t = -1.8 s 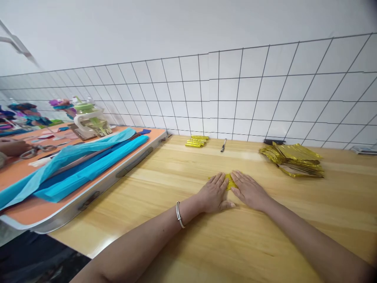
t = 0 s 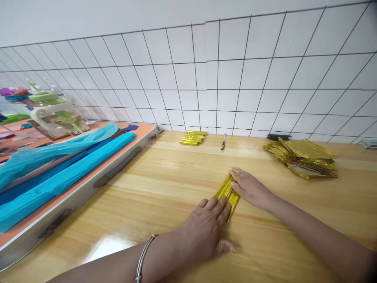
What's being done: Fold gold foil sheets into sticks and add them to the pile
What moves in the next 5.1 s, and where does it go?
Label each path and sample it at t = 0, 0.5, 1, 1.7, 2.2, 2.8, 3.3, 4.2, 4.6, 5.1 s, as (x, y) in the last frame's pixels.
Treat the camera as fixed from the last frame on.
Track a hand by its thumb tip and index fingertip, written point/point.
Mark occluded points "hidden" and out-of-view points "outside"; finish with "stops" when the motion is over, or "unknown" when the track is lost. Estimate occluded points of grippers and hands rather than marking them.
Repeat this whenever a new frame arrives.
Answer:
left hand: (239, 250)/(233, 206) (231, 235)/(238, 205) (233, 249)/(240, 206) (232, 245)/(240, 205) (221, 270)/(240, 227) (231, 250)/(249, 211) (237, 277)/(253, 223) (233, 282)/(254, 226) (236, 281)/(251, 225) outside/(263, 264)
right hand: (232, 183)/(230, 172) (224, 183)/(217, 170) (214, 196)/(206, 183) (214, 183)/(205, 174) (213, 184)/(205, 171) unknown

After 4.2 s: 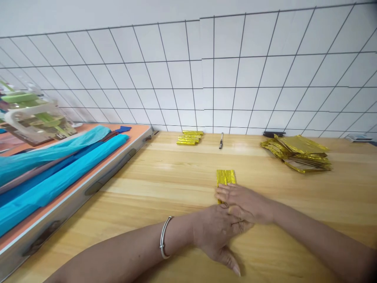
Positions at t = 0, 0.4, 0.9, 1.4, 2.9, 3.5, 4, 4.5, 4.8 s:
folded gold foil sheet: (227, 191) (228, 194) (230, 200) (229, 196) stops
left hand: (242, 281)/(257, 222) (244, 279)/(255, 221) outside/(271, 259) (219, 208)/(222, 214) (220, 219)/(227, 181) (219, 220)/(225, 178) (219, 218)/(224, 178) (221, 226)/(229, 182) (217, 226)/(228, 179)
right hand: (230, 210)/(216, 194) (226, 195)/(214, 181) (223, 195)/(213, 179) (223, 194)/(214, 179) (240, 216)/(229, 177) (243, 220)/(229, 178) unknown

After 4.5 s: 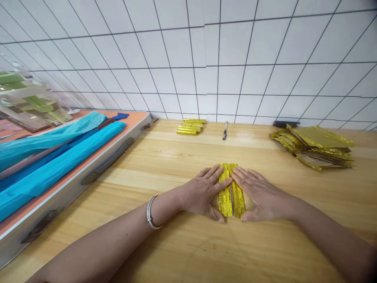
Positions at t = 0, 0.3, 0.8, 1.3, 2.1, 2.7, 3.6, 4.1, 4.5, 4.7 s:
left hand: (221, 225)/(232, 178) (217, 225)/(232, 175) (229, 186)/(225, 185) (230, 203)/(231, 186) (224, 221)/(231, 180) (222, 218)/(235, 174) (221, 207)/(232, 206) (220, 202)/(226, 199) (221, 207)/(223, 207) (219, 207)/(223, 205)
right hand: (245, 219)/(234, 174) (248, 221)/(235, 173) (243, 183)/(239, 182) (241, 192)/(235, 180) (248, 218)/(235, 172) (248, 221)/(236, 171) (255, 206)/(236, 201) (249, 218)/(239, 201) (248, 210)/(238, 208) (247, 212)/(238, 206)

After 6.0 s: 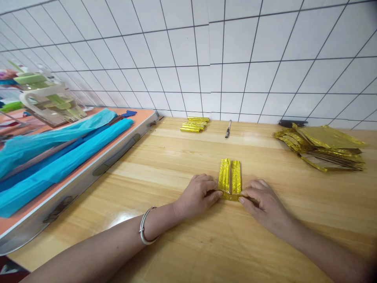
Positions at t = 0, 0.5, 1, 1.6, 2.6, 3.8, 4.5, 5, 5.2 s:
left hand: (221, 192)/(213, 198) (221, 193)/(217, 194) (221, 203)/(223, 203) (223, 197)/(224, 197) (223, 196)/(221, 196) (230, 210)/(235, 204) (229, 210)/(240, 201) stops
right hand: (243, 198)/(242, 203) (243, 199)/(245, 202) (242, 203)/(239, 203) (242, 197)/(245, 204) (240, 195)/(247, 200) (241, 194)/(247, 198) (244, 193)/(246, 193) stops

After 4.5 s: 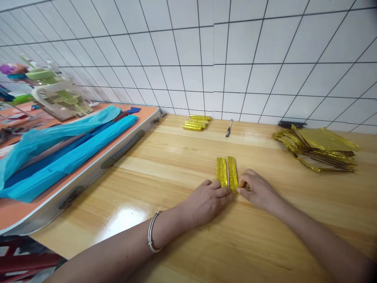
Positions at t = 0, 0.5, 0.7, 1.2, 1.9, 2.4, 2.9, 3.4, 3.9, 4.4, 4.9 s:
folded gold foil sheet: (227, 175) (228, 175) (227, 175) (228, 174) (227, 174) (226, 173) (226, 173) (228, 174) (229, 177) (239, 185) (242, 188)
left hand: (226, 204)/(237, 196) (227, 204)/(237, 197) (227, 204)/(237, 197) (227, 205)/(238, 197) (217, 208)/(225, 200) (213, 222)/(226, 200) (222, 217)/(231, 196) (232, 221)/(233, 197) (236, 229)/(233, 198) (228, 219)/(234, 201) (230, 225)/(231, 206)
right hand: (241, 189)/(243, 189) (240, 187)/(245, 187) (240, 187)/(244, 187) (241, 189)/(234, 190) (235, 198)/(225, 194) (237, 200)/(222, 194) (238, 198)/(223, 193) (240, 199)/(227, 191) (240, 221)/(231, 195) (233, 235)/(231, 204) (231, 241)/(229, 210)

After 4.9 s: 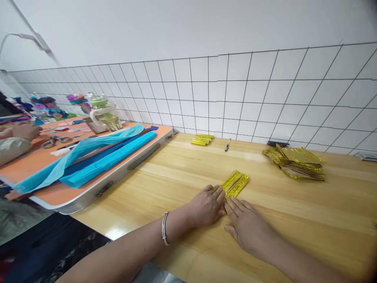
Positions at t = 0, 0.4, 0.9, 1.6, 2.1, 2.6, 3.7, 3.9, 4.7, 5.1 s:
left hand: (225, 211)/(226, 199) (226, 211)/(225, 199) (230, 199)/(227, 199) (221, 177)/(230, 173) (226, 170)/(231, 168) (227, 173)/(234, 169) (228, 196)/(232, 192) (230, 195)/(231, 191) (228, 192)/(233, 192) (227, 191)/(233, 191)
right hand: (226, 224)/(225, 203) (235, 227)/(227, 209) (246, 173)/(240, 170) (255, 199)/(246, 187) (250, 188)/(238, 177) (246, 187)/(235, 182) (244, 190)/(237, 187) stops

